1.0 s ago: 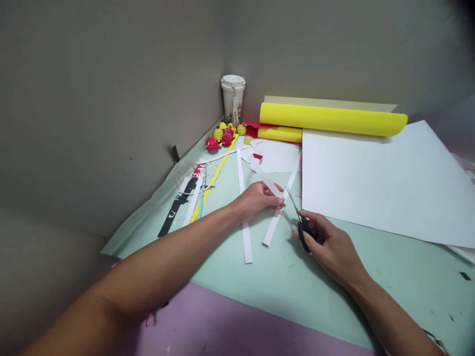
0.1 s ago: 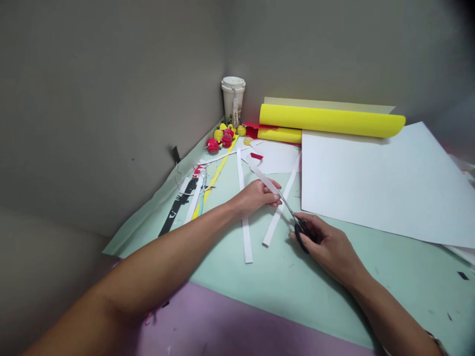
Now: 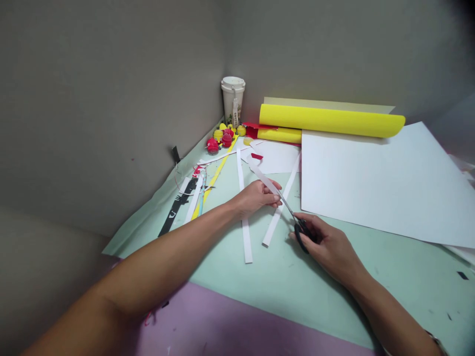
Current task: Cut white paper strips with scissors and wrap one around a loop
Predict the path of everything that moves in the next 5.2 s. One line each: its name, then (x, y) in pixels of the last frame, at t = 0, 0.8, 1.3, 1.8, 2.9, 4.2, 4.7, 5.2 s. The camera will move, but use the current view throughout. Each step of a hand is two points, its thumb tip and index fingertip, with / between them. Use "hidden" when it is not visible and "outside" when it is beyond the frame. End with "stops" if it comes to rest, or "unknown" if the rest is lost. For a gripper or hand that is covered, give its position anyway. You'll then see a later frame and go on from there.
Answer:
right hand: (297, 235)/(294, 218) (297, 234)/(294, 218) (297, 234)/(294, 218) (298, 233)/(294, 217) (296, 234)/(294, 218) (296, 235)/(294, 219) (297, 234)/(294, 218) (299, 225)/(299, 212)

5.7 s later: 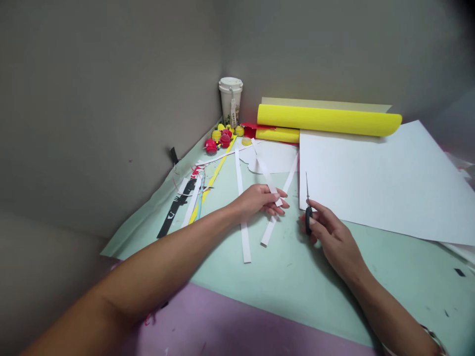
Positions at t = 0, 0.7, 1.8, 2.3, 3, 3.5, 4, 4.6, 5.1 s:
black-handled scissors: (308, 206) (315, 204) (316, 200) (315, 201) (320, 202) (298, 215) (297, 219) (296, 219) (293, 220)
white paper strip with red back: (265, 170) (260, 172) (266, 165) (257, 161) (271, 213) (262, 194) (259, 190) (247, 184) (245, 183)
white paper strip with red back: (285, 190) (285, 190) (285, 190) (283, 200) (306, 252) (295, 258) (299, 266) (307, 261) (303, 260)
left hand: (282, 198)/(286, 198) (280, 194)/(277, 192) (278, 189)/(267, 199) (269, 217)/(269, 209) (312, 242)/(299, 242) (282, 201)/(285, 199) (270, 185)/(273, 182) (255, 167)/(256, 169) (256, 165)/(258, 168)
right hand: (310, 218)/(307, 203) (304, 220)/(316, 199) (313, 211)/(318, 199) (313, 212)/(317, 200) (309, 224)/(320, 193) (294, 242)/(296, 203) (297, 247)/(291, 208) (304, 247)/(292, 210) (300, 248)/(289, 213)

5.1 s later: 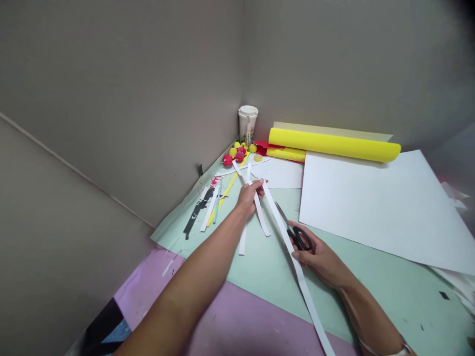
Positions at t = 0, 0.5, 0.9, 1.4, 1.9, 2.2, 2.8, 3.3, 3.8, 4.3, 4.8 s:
black-handled scissors: (291, 228) (290, 229) (291, 230) (293, 228) (299, 230) (298, 227) (296, 225) (305, 221) (299, 222) (299, 222) (302, 220)
white paper strip with red back: (255, 195) (254, 194) (255, 194) (254, 195) (257, 196) (257, 196) (260, 194) (268, 203) (266, 201) (270, 202) (277, 214)
white paper strip with red back: (295, 260) (295, 261) (295, 260) (299, 259) (308, 255) (306, 254) (300, 257) (304, 254) (292, 248) (291, 238) (292, 231)
left hand: (265, 181)/(266, 183) (262, 178)/(264, 182) (263, 177)/(264, 181) (260, 178)/(259, 181) (267, 181)/(262, 179) (268, 180)/(263, 176) (267, 181)/(269, 178) (282, 195)/(282, 197) (277, 190)/(274, 191) (281, 189)/(281, 191) (295, 214)/(294, 211)
right hand: (294, 251)/(289, 223) (295, 253)/(288, 225) (295, 254)/(287, 226) (297, 248)/(290, 226) (302, 234)/(298, 235) (301, 236)/(297, 232) (293, 240)/(292, 223) (297, 233)/(300, 220) (292, 238)/(295, 222) (294, 236)/(296, 225) (296, 232)/(299, 222)

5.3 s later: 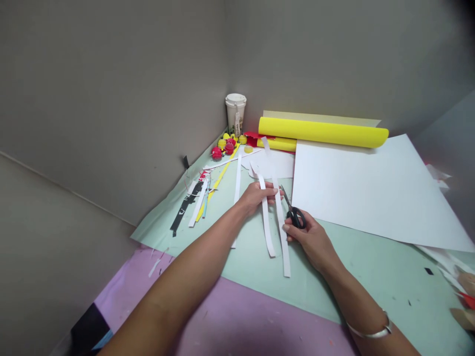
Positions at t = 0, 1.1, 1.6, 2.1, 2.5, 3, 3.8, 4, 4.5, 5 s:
black-handled scissors: (292, 211) (296, 208) (299, 204) (298, 224) (291, 228) (301, 225) (291, 228) stops
white paper strip with red back: (265, 203) (275, 212) (269, 213) (264, 208) (263, 207) (264, 209) (266, 210) stops
white paper strip with red back: (280, 210) (285, 206) (283, 206) (280, 202) stops
left hand: (280, 192)/(279, 191) (291, 204)/(286, 206) (289, 207)/(283, 207) (283, 203)/(279, 197) (279, 192)/(279, 193) (280, 198)/(277, 196) stops
right hand: (285, 223)/(288, 213) (290, 221)/(293, 208) (306, 210)/(299, 203) (299, 232)/(296, 219) (292, 242)/(293, 226) (299, 238)/(302, 221) (293, 242)/(294, 226) stops

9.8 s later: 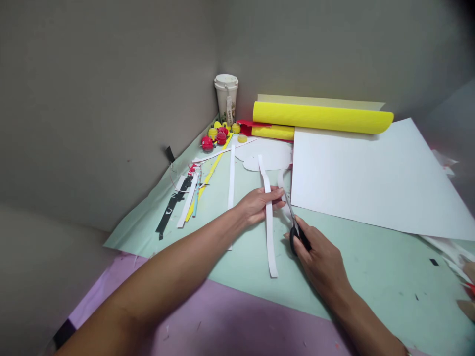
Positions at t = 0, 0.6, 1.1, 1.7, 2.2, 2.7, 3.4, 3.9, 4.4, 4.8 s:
right hand: (294, 238)/(294, 216) (294, 237)/(293, 216) (294, 236)/(294, 216) (294, 236)/(294, 217) (298, 231)/(301, 215) (298, 229)/(300, 215) (300, 228)/(300, 215) (297, 233)/(296, 218) stops

